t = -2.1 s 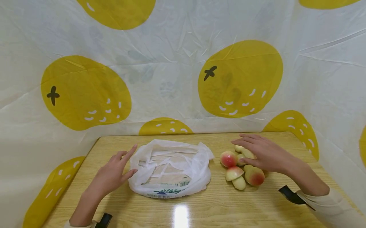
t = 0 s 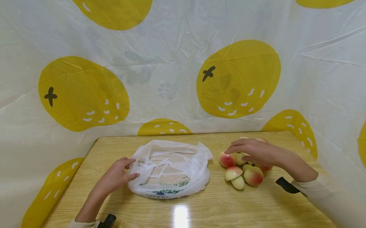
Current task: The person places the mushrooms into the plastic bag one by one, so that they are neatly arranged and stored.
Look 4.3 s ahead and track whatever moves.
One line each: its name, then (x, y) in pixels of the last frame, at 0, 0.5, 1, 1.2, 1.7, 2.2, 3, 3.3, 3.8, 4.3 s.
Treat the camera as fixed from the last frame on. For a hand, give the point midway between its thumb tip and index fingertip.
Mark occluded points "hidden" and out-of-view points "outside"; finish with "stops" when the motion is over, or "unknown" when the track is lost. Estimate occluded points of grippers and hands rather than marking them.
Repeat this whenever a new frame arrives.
red-capped cream toy mushroom: (228, 160) (228, 160) (228, 159) (227, 158) (226, 154) (224, 153) (225, 150) (226, 149) (225, 147) (223, 145)
right hand: (239, 157) (239, 159) (230, 158) (225, 154) (223, 147) (226, 154) (227, 150) (228, 147) (226, 146) (223, 145)

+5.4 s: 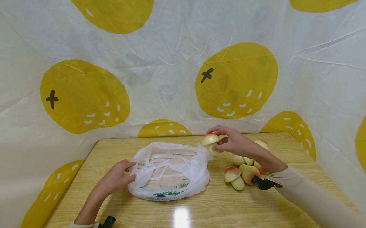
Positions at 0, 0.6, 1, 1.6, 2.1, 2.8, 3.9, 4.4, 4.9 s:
red-capped cream toy mushroom: (211, 143) (200, 144) (191, 146) (176, 148) (162, 149) (155, 153) (154, 158) stops
right hand: (213, 142) (201, 143) (192, 145) (176, 147) (162, 148) (155, 152) (155, 156) (164, 154) (179, 150)

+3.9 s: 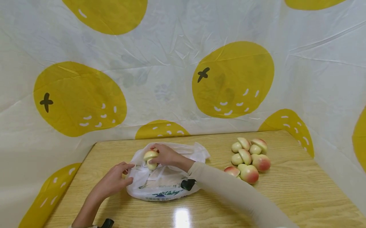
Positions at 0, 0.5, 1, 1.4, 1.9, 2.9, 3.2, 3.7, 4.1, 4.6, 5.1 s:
red-capped cream toy mushroom: (232, 172) (232, 172) (232, 172) (232, 172) (232, 172) (232, 172) (232, 172) (232, 172) (230, 179) (226, 178) (223, 178)
right hand: (153, 157) (161, 155) (176, 151) (188, 150) (199, 152) (223, 162) (228, 165) (232, 170) (234, 175) (228, 176) (224, 179)

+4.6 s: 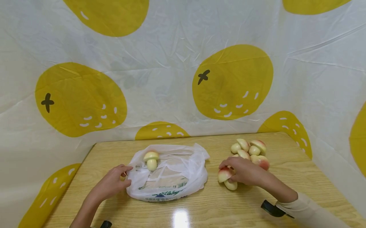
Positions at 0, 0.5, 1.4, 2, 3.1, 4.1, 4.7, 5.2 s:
red-capped cream toy mushroom: (227, 179) (224, 179) (221, 171) (209, 163) (186, 154) (173, 152) (168, 155) (167, 157)
right hand: (228, 177) (224, 179) (221, 170) (210, 162) (188, 152) (174, 149) (170, 152) (169, 154)

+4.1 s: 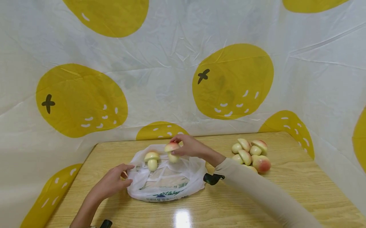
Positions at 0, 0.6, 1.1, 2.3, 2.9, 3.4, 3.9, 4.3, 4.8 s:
red-capped cream toy mushroom: (173, 151) (168, 155) stops
right hand: (174, 149) (170, 152) (170, 154) (177, 152) (193, 153) (208, 155) (220, 161) (228, 164) (239, 163)

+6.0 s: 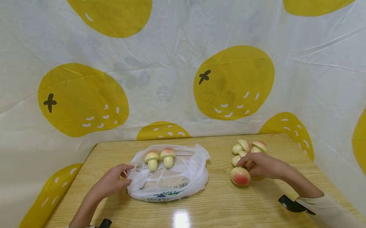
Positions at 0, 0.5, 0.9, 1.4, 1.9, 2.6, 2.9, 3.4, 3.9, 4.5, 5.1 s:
red-capped cream toy mushroom: (241, 176) (236, 176) (235, 177) (236, 178) (235, 177) (234, 174) (231, 171) (225, 166) (216, 159) (205, 155) (195, 151)
right hand: (248, 172) (242, 171) (239, 178) (239, 176) (238, 175) (236, 174) (233, 171) (226, 166) (217, 159) (206, 154) (196, 151)

